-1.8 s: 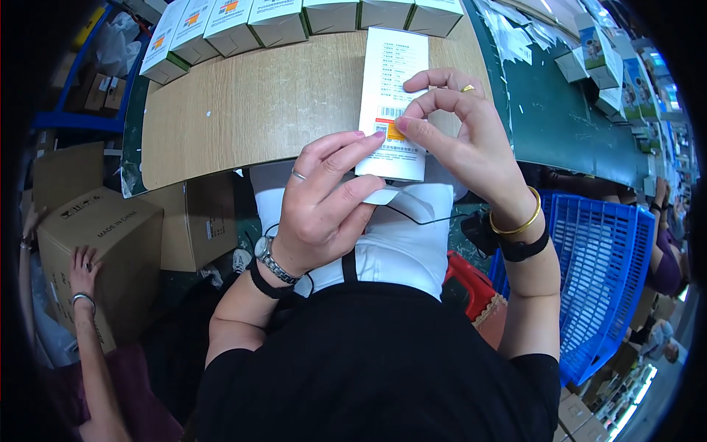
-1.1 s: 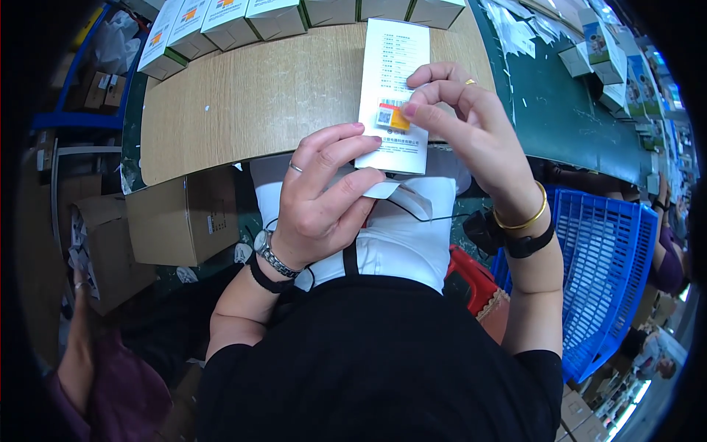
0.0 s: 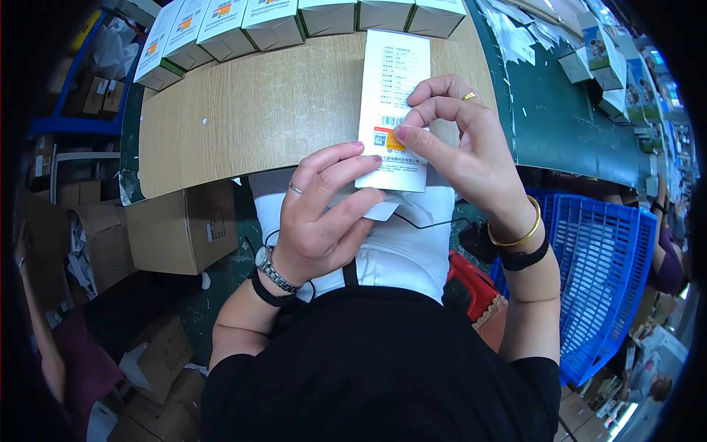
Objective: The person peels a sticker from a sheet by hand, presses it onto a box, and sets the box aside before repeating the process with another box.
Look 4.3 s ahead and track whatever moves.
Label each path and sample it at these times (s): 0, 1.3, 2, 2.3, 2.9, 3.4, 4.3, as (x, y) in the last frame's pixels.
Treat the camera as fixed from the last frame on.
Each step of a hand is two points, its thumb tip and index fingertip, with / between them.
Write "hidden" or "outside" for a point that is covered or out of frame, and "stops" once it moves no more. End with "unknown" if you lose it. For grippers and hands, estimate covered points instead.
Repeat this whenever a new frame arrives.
white and green product box: (394, 110) (376, 121) (167, 120) (149, 122) (157, 118) stops
sheet of orange stickers: (382, 209) (407, 222) (254, 202) (229, 209) (311, 207) (318, 194) (332, 184)
orange QR sticker: (389, 138) (385, 160) (163, 145) (156, 143) (142, 138) stops
left hand: (366, 206)/(381, 195) (374, 215)/(380, 207) (191, 182)/(191, 188) (153, 179)/(156, 163) (250, 113)/(257, 112) (262, 102)/(265, 110) (282, 96)/(275, 103)
right hand: (403, 137)/(411, 129) (410, 133)/(414, 103) (431, 95)/(428, 80) (410, 96)/(409, 87) (413, 98)/(413, 90) (421, 105)/(419, 98) (432, 94)/(430, 88)

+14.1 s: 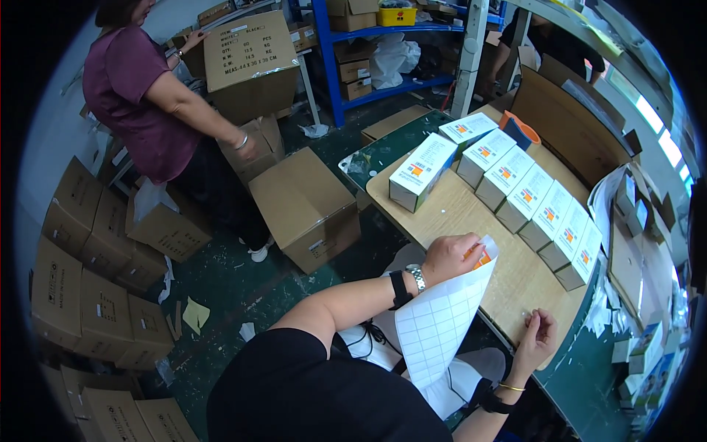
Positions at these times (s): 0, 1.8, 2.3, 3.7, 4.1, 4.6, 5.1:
sheet of orange stickers: (442, 315) (453, 319) (459, 320) (444, 315) (443, 314) (442, 315) (461, 318)
left hand: (480, 249)/(474, 247) (493, 256)/(487, 257) (495, 252)/(487, 254) (485, 253)/(480, 251) (484, 253)/(478, 252) (485, 252)/(477, 252) (488, 277)/(482, 275)

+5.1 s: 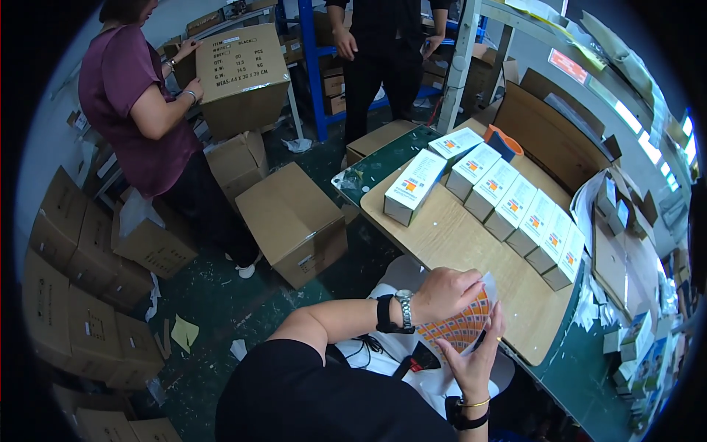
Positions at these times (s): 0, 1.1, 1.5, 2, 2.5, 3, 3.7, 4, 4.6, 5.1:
sheet of orange stickers: (458, 323) (462, 330) (475, 349) (486, 346) (488, 339) (485, 338) (480, 346) (483, 342) (478, 336) (473, 336)
left hand: (481, 283)/(475, 282) (456, 274)/(456, 278) (457, 283)/(460, 284) (475, 283)/(480, 280) (487, 304)/(486, 305) (479, 305)/(481, 305) (460, 313)/(462, 310) (471, 323)/(476, 310) (475, 322)/(480, 315) (462, 316)/(466, 311)
right hand: (441, 340)/(499, 303) (515, 348)/(514, 342) (516, 358)/(515, 350) (542, 362)/(546, 357) (498, 343)/(511, 334) (491, 343)/(504, 333) (480, 346)/(492, 338) (492, 344)/(505, 335) (488, 342)/(498, 335) (480, 341)/(489, 339)

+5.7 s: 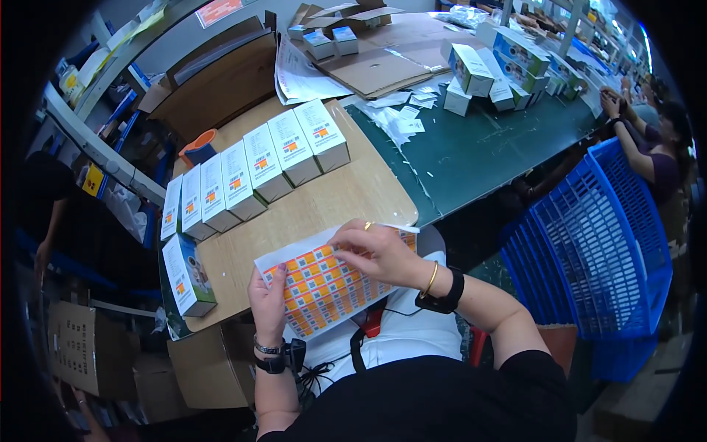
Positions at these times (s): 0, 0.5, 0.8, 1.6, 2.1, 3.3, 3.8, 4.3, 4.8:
sheet of orange stickers: (331, 281) (332, 261) (349, 256) stops
left hand: (280, 265)/(282, 260) (270, 264)/(270, 260) (291, 250)/(289, 251) stops
right hand: (340, 258)/(335, 247) (429, 139)/(443, 118) (464, 147)/(471, 132) (457, 145)/(460, 134) stops

